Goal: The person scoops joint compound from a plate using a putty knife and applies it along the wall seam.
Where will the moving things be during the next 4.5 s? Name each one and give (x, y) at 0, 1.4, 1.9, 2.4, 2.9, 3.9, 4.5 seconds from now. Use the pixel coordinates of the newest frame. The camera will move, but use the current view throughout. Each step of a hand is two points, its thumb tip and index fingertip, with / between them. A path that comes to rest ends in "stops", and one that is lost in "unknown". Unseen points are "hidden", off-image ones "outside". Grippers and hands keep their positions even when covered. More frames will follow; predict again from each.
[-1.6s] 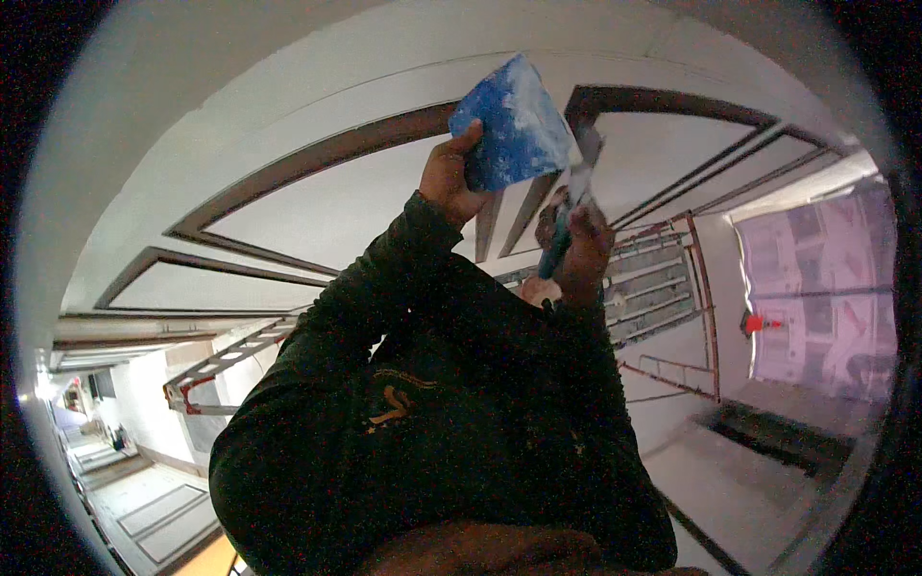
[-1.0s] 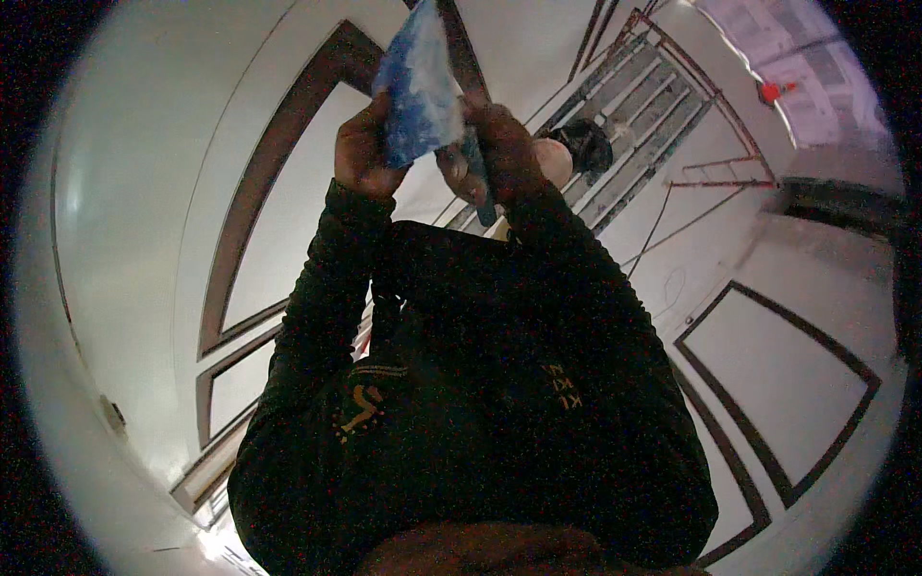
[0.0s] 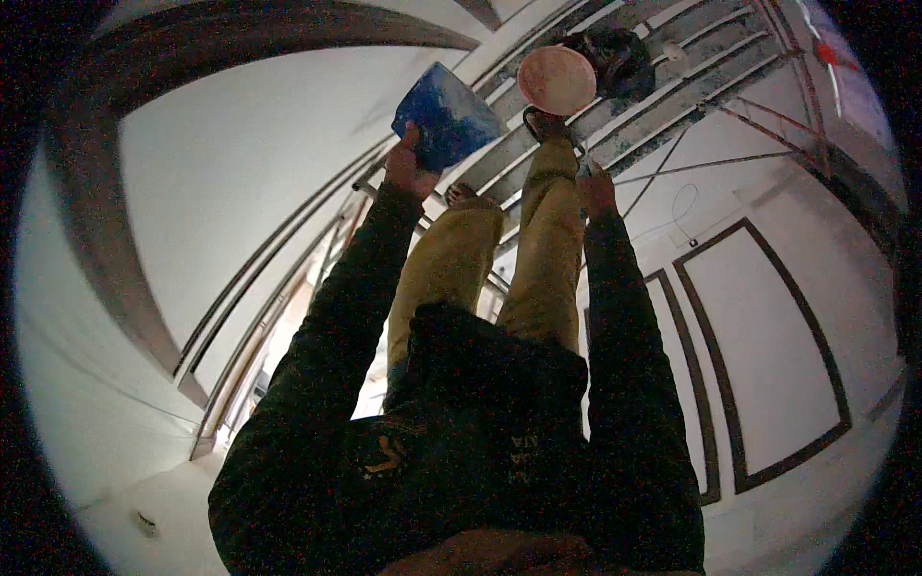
blue plastic scraper plate: (447, 117) (540, 68) (530, 69) (535, 68) (540, 68) (542, 69) (523, 66)
putty knife with teal handle: (588, 164) (603, 88) (564, 113) (599, 93) (591, 76) (593, 75) (576, 91)
left hand: (412, 120)/(434, 112) (515, 71)/(524, 71) (515, 72)/(523, 72) (507, 64)/(524, 69) (508, 65)/(520, 70) (525, 80)/(518, 74) (505, 70)/(514, 72)
right hand: (578, 171)/(578, 172) (592, 96)/(597, 98) (566, 133)/(571, 136) (596, 106)/(599, 107) (587, 89)/(593, 88) (587, 83)/(585, 74) (580, 107)/(577, 99)

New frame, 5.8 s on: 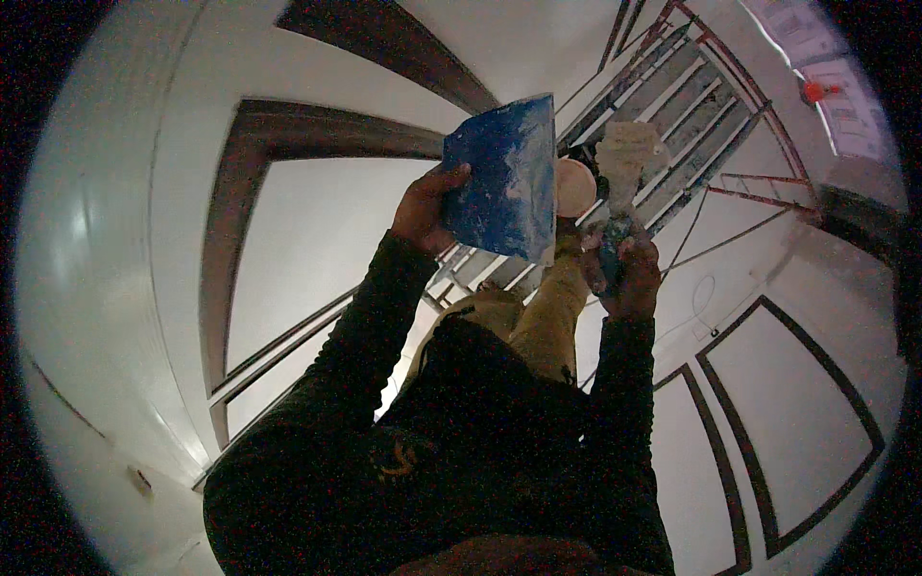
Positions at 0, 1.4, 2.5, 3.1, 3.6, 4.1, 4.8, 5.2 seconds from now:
blue plastic scraper plate: (503, 177) (302, 276) (252, 251) (197, 325) (209, 368) (207, 324) (251, 277) (255, 288)
putty knife with teal handle: (619, 204) (501, 266) (400, 258) (280, 355) (156, 403) (111, 294) (176, 262) (191, 263)
left hand: (465, 169)/(483, 158) (238, 305)/(266, 251) (217, 294)/(233, 248) (170, 353)/(178, 309) (183, 388)/(184, 344) (188, 347)/(191, 319) (229, 318)/(239, 283) (239, 313)/(245, 292)
right hand: (623, 238)/(605, 208) (511, 323)/(518, 271) (417, 297)/(406, 277) (362, 416)/(295, 359) (160, 438)/(122, 421) (84, 294)/(80, 283) (155, 253)/(162, 237) (169, 252)/(172, 236)

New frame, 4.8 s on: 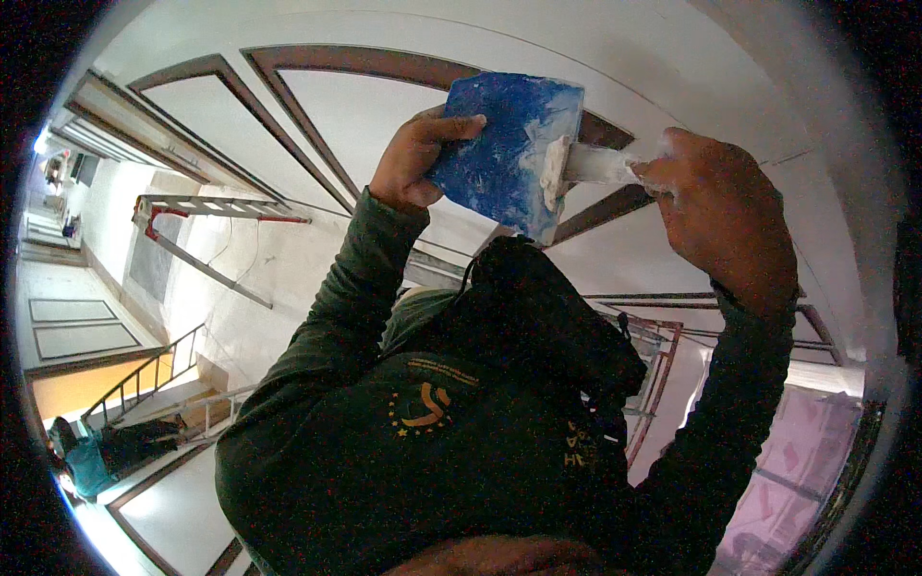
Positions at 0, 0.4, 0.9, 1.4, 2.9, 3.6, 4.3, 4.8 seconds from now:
blue plastic scraper plate: (509, 151) (498, 156) (445, 148) (383, 210) (386, 237) (397, 191) (412, 113) (403, 129)
putty knife with teal handle: (634, 168) (597, 147) (580, 139) (583, 47) outside (639, 29) (526, 80) (481, 95)
left hand: (457, 120)/(479, 124) (464, 133)/(475, 133) (413, 140)/(422, 136) (362, 216)/(370, 209) (362, 243)/(368, 236) (365, 199)/(380, 191) (376, 112)/(392, 106) (369, 125)/(387, 117)
right hand: (670, 186)/(664, 178) (632, 152)/(631, 146) (607, 134)/(606, 135) (576, 51)/(580, 31) outside (626, 18)/(640, 6) (553, 93)/(525, 75) (507, 94)/(478, 93)

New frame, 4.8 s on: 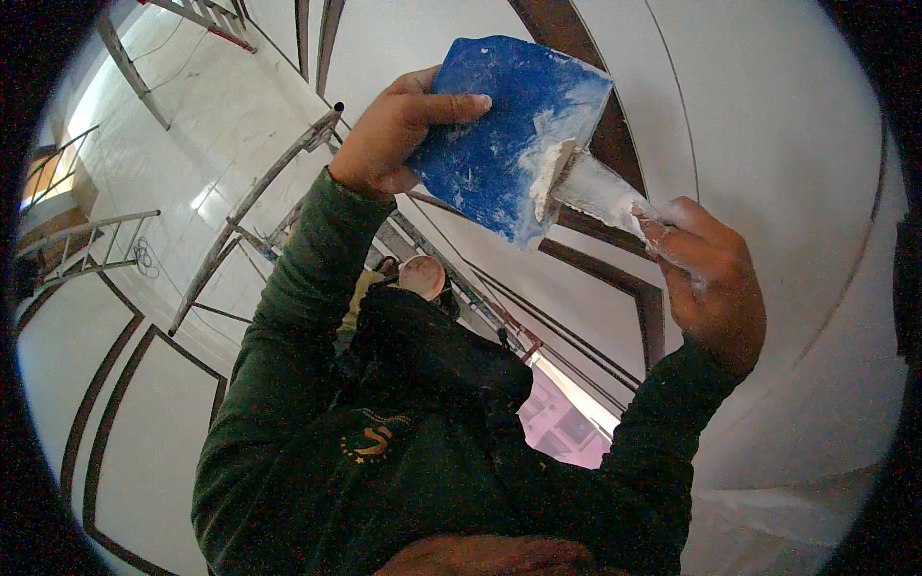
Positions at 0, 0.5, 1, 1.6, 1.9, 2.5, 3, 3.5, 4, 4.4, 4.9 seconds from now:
blue plastic scraper plate: (511, 135) (499, 135) (501, 140) (407, 136) (396, 149) (398, 151) (396, 153) (399, 154) (391, 160) (410, 159) (505, 147)
putty knife with teal handle: (635, 215) (615, 195) (622, 202) (763, 249) (796, 228) (801, 201) (802, 226) (809, 251) (808, 221) (793, 275) (778, 280)
left hand: (482, 98)/(494, 91) (473, 110)/(482, 97) (479, 109)/(488, 101) (373, 122)/(385, 108) (363, 135)/(376, 120) (368, 140)/(381, 127) (363, 142)/(375, 130) (368, 144)/(380, 131) (361, 149)/(376, 137) (379, 144)/(394, 134) (462, 129)/(477, 125)
right hand: (655, 244)/(638, 215) (645, 232)/(621, 202) (652, 231)/(643, 213) (773, 246)/(779, 236) (807, 219)/(818, 227) (806, 189)/(821, 204) (812, 206)/(807, 211) (820, 238)/(822, 234) (815, 209)/(824, 216) (811, 262)/(813, 255) (796, 272)/(807, 261)

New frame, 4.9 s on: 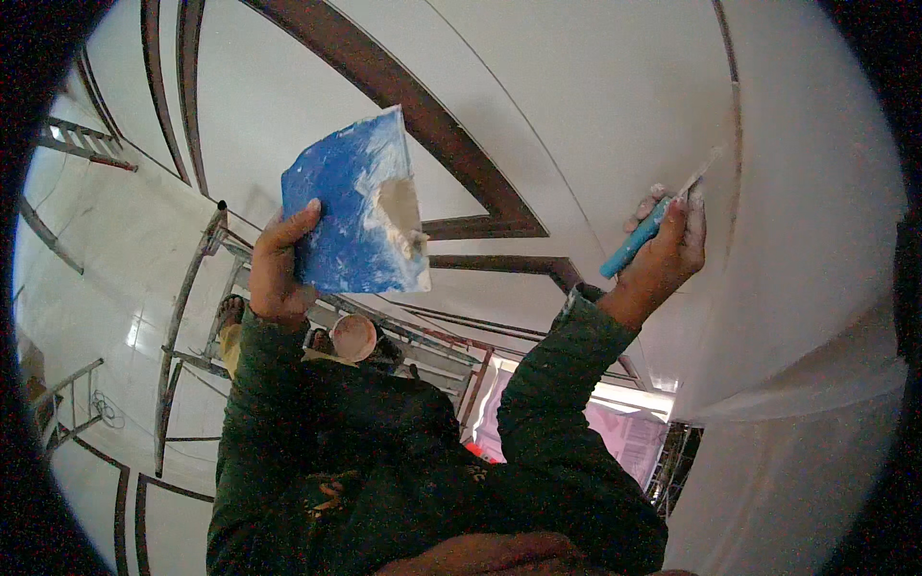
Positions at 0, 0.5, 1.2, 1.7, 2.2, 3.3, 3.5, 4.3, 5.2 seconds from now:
blue plastic scraper plate: (357, 207) (348, 231) (346, 235) (417, 216) (395, 225) (346, 204) (376, 219) (303, 222) (296, 213)
putty knife with teal handle: (663, 212) (705, 156) (666, 247) (530, 245) (491, 264) (461, 259) (436, 328) (479, 213) (449, 216)
left hand: (314, 208)/(329, 196) (311, 226)/(326, 210) (308, 228)/(324, 216) (366, 205)/(390, 199) (347, 210)/(369, 202) (299, 205)/(321, 194) (320, 212)/(350, 200) (246, 207)/(261, 189) (254, 200)/(265, 185)
right hand: (677, 197)/(688, 180) (701, 147)/(717, 129) (662, 239)/(674, 215) (549, 261)/(512, 242) (492, 286)/(491, 256) (478, 267)/(439, 256) (457, 269)/(430, 299) (523, 222)/(488, 208) (497, 225)/(450, 211)

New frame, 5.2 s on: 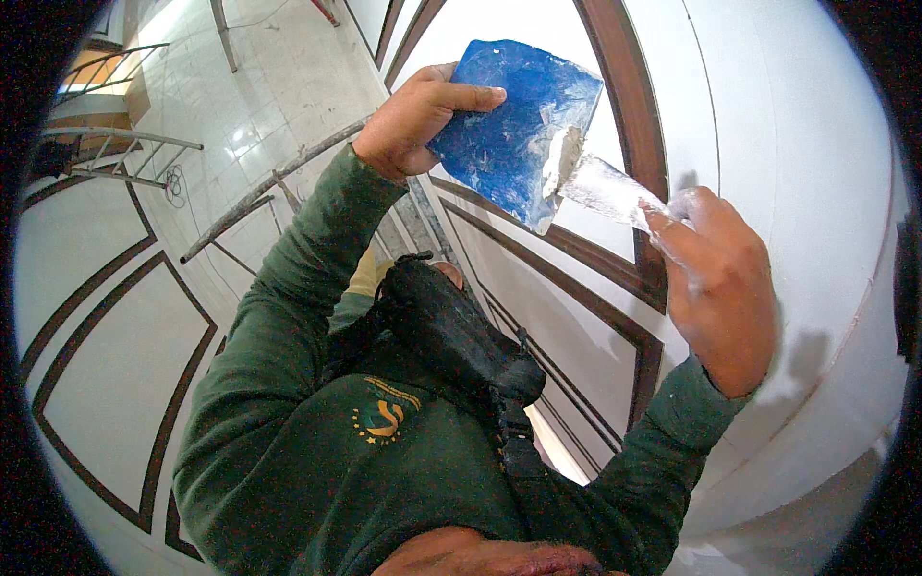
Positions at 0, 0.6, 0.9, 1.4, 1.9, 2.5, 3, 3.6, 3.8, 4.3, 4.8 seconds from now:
blue plastic scraper plate: (514, 131) (513, 123) (490, 99) (421, 103) (415, 108) (414, 113) (412, 117) (482, 112) (533, 105) (557, 122) (562, 122)
putty knife with teal handle: (644, 210) (611, 192) (652, 206) (760, 273) (821, 264) (816, 263) (821, 266) (776, 292) (721, 251) (673, 199) (657, 183)
left hand: (495, 94)/(500, 94) (498, 96)/(503, 93) (464, 76)/(474, 76) (389, 86)/(400, 84) (385, 92)/(393, 93) (384, 99)/(396, 100) (377, 103)/(389, 104) (452, 84)/(466, 89) (506, 70)/(516, 80) (540, 81)/(547, 82) (549, 93)/(554, 91)
right hand: (671, 242)/(648, 206) (633, 219)/(632, 215) (670, 222)/(662, 220) (773, 272)/(775, 257) (835, 258)/(846, 275) (822, 256)/(834, 269) (829, 240)/(834, 252) (789, 282)/(794, 274) (719, 259)/(729, 237) (692, 237)/(681, 199) (683, 215)/(663, 186)

